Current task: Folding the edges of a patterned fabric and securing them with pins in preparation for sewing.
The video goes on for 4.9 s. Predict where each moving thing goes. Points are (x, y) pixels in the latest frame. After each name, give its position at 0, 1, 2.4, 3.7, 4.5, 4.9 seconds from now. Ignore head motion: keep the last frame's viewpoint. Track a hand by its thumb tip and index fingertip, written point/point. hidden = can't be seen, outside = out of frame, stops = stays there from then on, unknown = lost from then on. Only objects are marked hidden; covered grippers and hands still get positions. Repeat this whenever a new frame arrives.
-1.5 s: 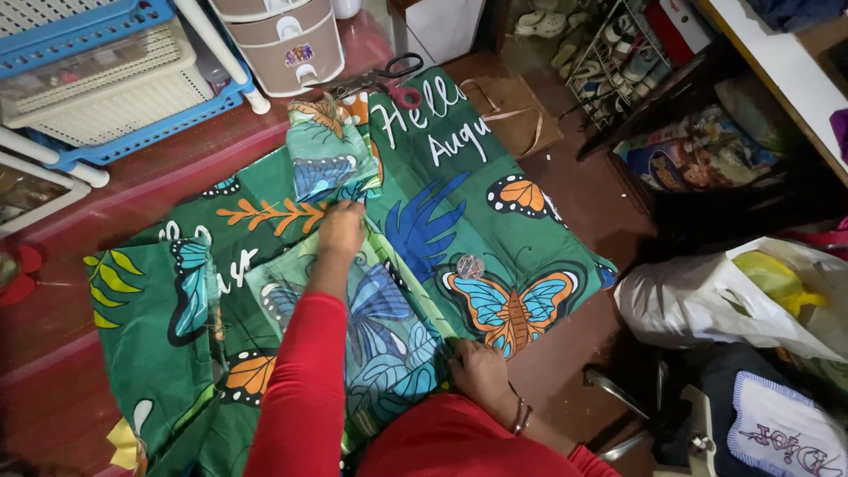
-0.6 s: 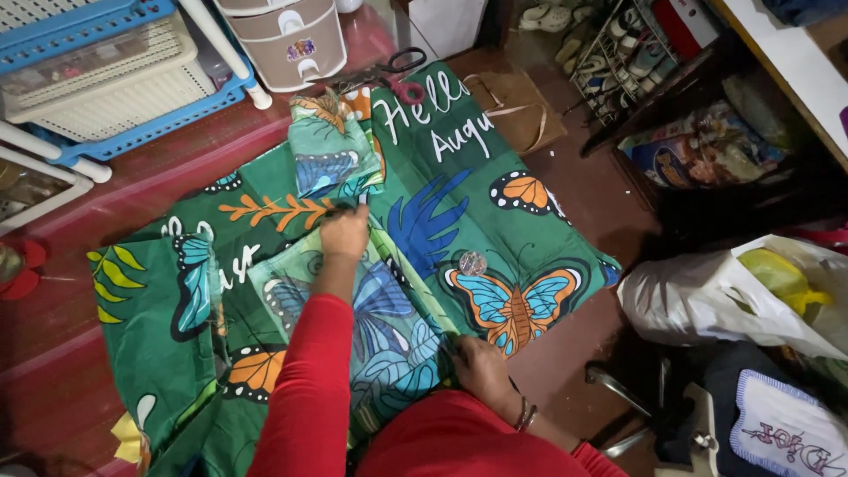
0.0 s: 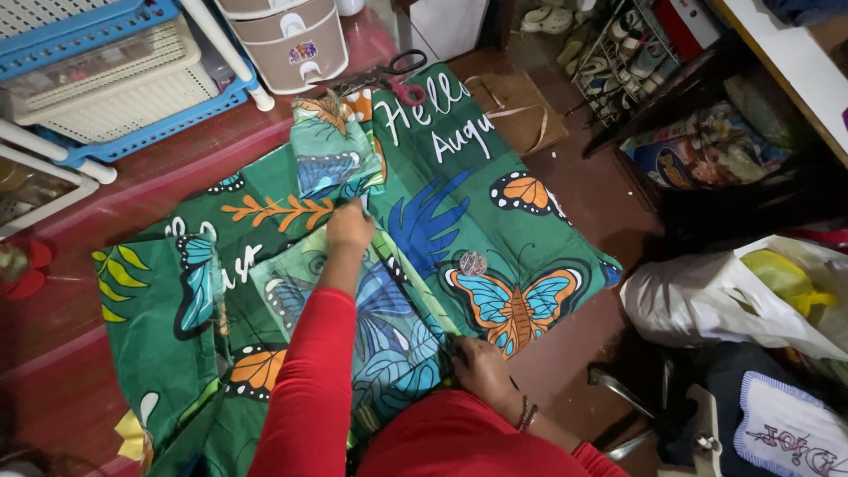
left hand: (371, 217)/(361, 214) (359, 217)/(362, 220) (356, 230)/(365, 219) (403, 282)/(368, 233) stops
right hand: (455, 356)/(453, 346) (453, 366)/(449, 365) (451, 374)/(448, 367) (458, 329)/(459, 313) (458, 270)/(465, 253) (452, 269)/(458, 256)

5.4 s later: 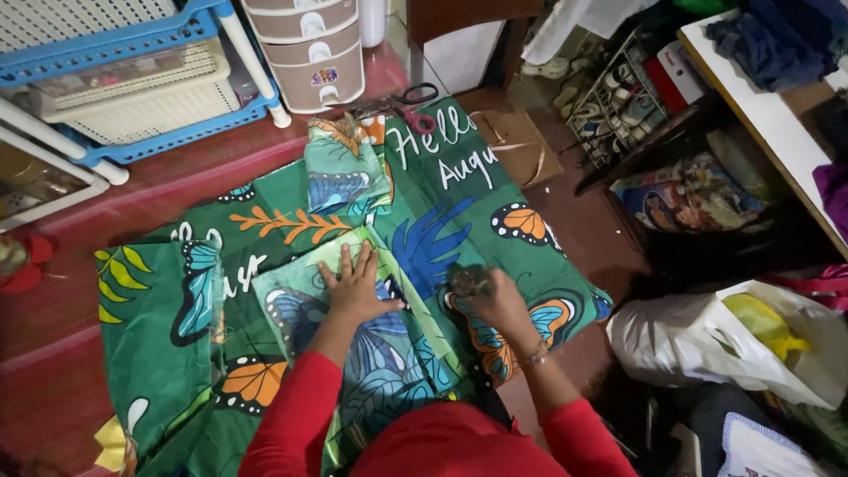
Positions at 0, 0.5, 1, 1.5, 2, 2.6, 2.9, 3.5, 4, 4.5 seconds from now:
left hand: (405, 302)/(376, 252) (407, 303)/(376, 252) (404, 305)/(376, 252) (405, 304)/(376, 252) (404, 303)/(376, 252) (404, 302)/(376, 250) (381, 302)/(375, 250) (382, 270)/(382, 259) stops
right hand: (458, 297)/(474, 281) (462, 283)/(467, 275) (464, 282)/(471, 271) (458, 283)/(468, 270) (462, 283)/(468, 274) (472, 268)/(470, 270) (409, 288)/(411, 282) (392, 293)/(393, 292) (387, 291)/(388, 288) (385, 289)/(384, 287)

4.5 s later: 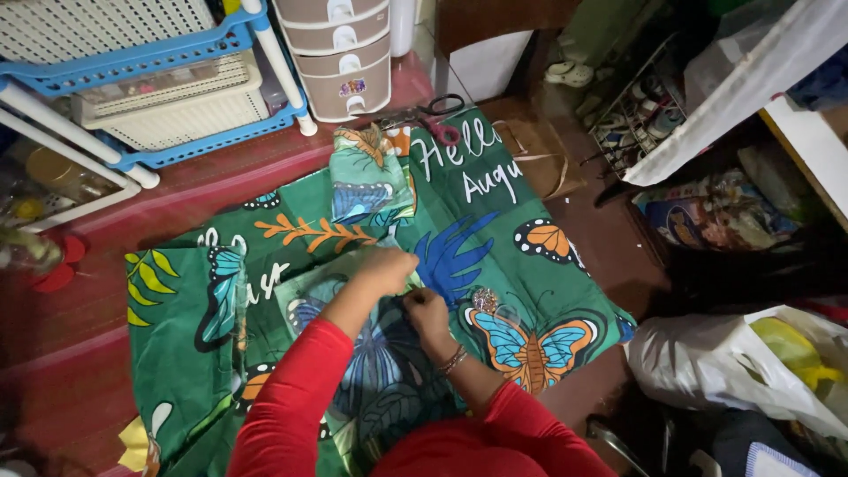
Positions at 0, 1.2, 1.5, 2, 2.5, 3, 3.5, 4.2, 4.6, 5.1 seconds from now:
left hand: (400, 275)/(403, 275) (408, 293)/(411, 274) (388, 261)/(396, 242) (404, 288)/(402, 257) (444, 370)/(429, 336) (447, 401)/(441, 371) (440, 377)/(440, 354) (428, 326)/(418, 294) (428, 328)/(418, 294) (456, 386)/(447, 336)
right hand: (404, 299)/(403, 297) (409, 296)/(414, 291) (406, 295)/(415, 290) (420, 324)/(416, 315) (439, 326)/(438, 322) (463, 409)/(457, 384) (465, 414)/(465, 402) (467, 412)/(463, 409) (471, 424)/(461, 413) (477, 430)/(462, 411)

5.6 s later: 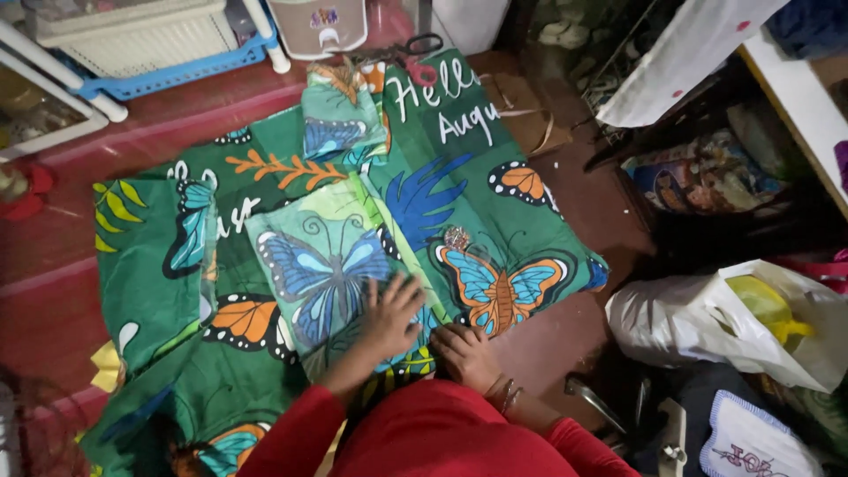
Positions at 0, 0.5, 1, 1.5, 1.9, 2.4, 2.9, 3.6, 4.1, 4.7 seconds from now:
left hand: (425, 325)/(426, 294) (429, 331)/(430, 310) (431, 327)/(435, 310) (419, 318)/(424, 261) (401, 264)/(387, 225) (400, 262)/(389, 222) (422, 315)/(430, 313) (426, 315)/(428, 322) (422, 311)/(429, 317) (415, 305)/(432, 313)
right hand: (437, 353)/(427, 337) (471, 250)/(467, 246) (464, 238)/(468, 236) (437, 322)/(437, 320) (438, 331)/(441, 333) (438, 335)/(440, 338) (436, 336)/(435, 335) (424, 339)/(427, 334) (424, 336)/(429, 334) (428, 333)/(432, 334)

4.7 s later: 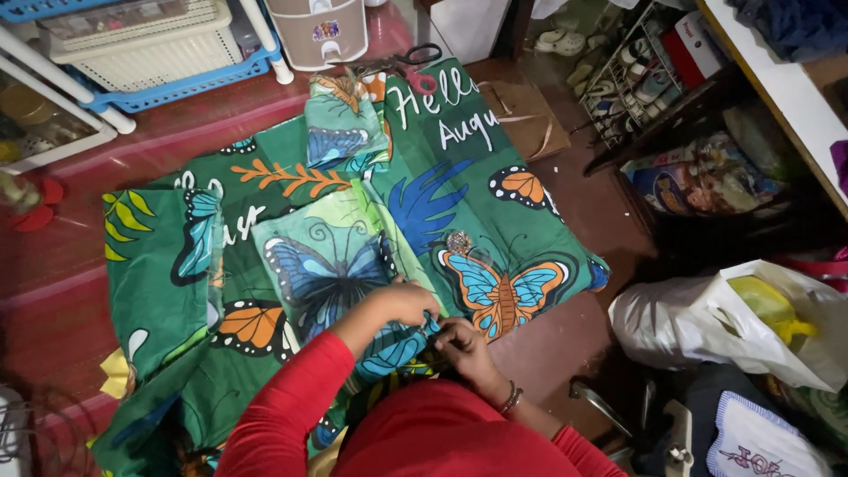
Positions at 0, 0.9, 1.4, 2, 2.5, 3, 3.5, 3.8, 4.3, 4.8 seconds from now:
light green fabric panel with blue butterfly: (343, 282) (344, 283) (357, 292) (352, 290) (353, 292) (350, 300) (268, 343) (239, 351) stops
small round clear container of pins: (460, 242) (460, 242) (460, 242) (460, 242) (454, 242) (449, 221) (445, 203) (442, 193) stops
left hand: (420, 314)/(437, 322) (425, 314)/(436, 310) (386, 229)/(387, 213) (411, 242)/(393, 235) (404, 253)/(390, 237) (364, 271)/(355, 260) (198, 362)/(190, 334) (157, 376)/(154, 341) (124, 398)/(95, 391) (206, 466)/(205, 457)
right hand: (433, 341)/(437, 342) (429, 336)/(436, 330) (438, 340)/(439, 336) (434, 351)/(428, 347) (451, 266)/(449, 234) (440, 225)/(431, 207) (433, 217)/(423, 188) (472, 266)/(469, 235) (487, 277)/(483, 256) (450, 229)/(453, 202)

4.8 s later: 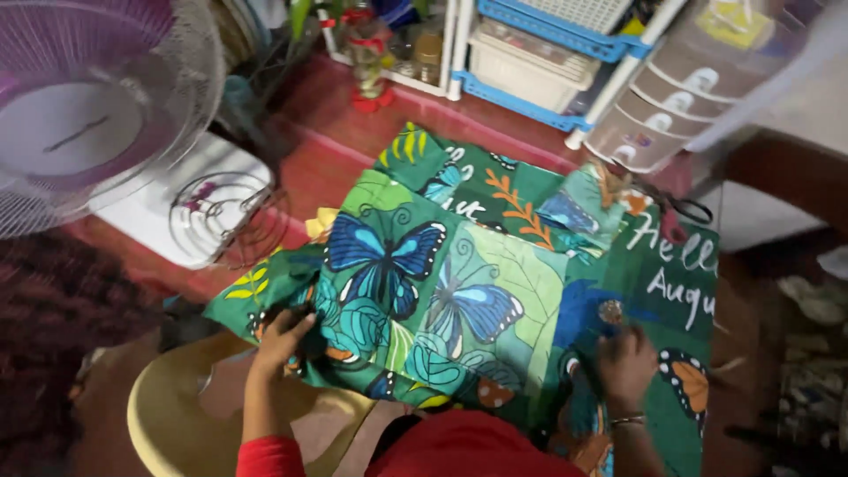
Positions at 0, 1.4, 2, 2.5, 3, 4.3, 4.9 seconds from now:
left hand: (313, 315)/(311, 309) (420, 376)/(396, 361) (406, 367)/(399, 369) (406, 373)/(398, 376) (408, 371)/(394, 373) (416, 388)/(412, 379) (416, 393)/(414, 373)
right hand: (600, 339)/(624, 324) (460, 240)/(444, 228) (461, 330)/(454, 310) (488, 403)/(474, 363) (485, 399)/(474, 366) (423, 359)/(430, 361) (446, 284)/(439, 286)

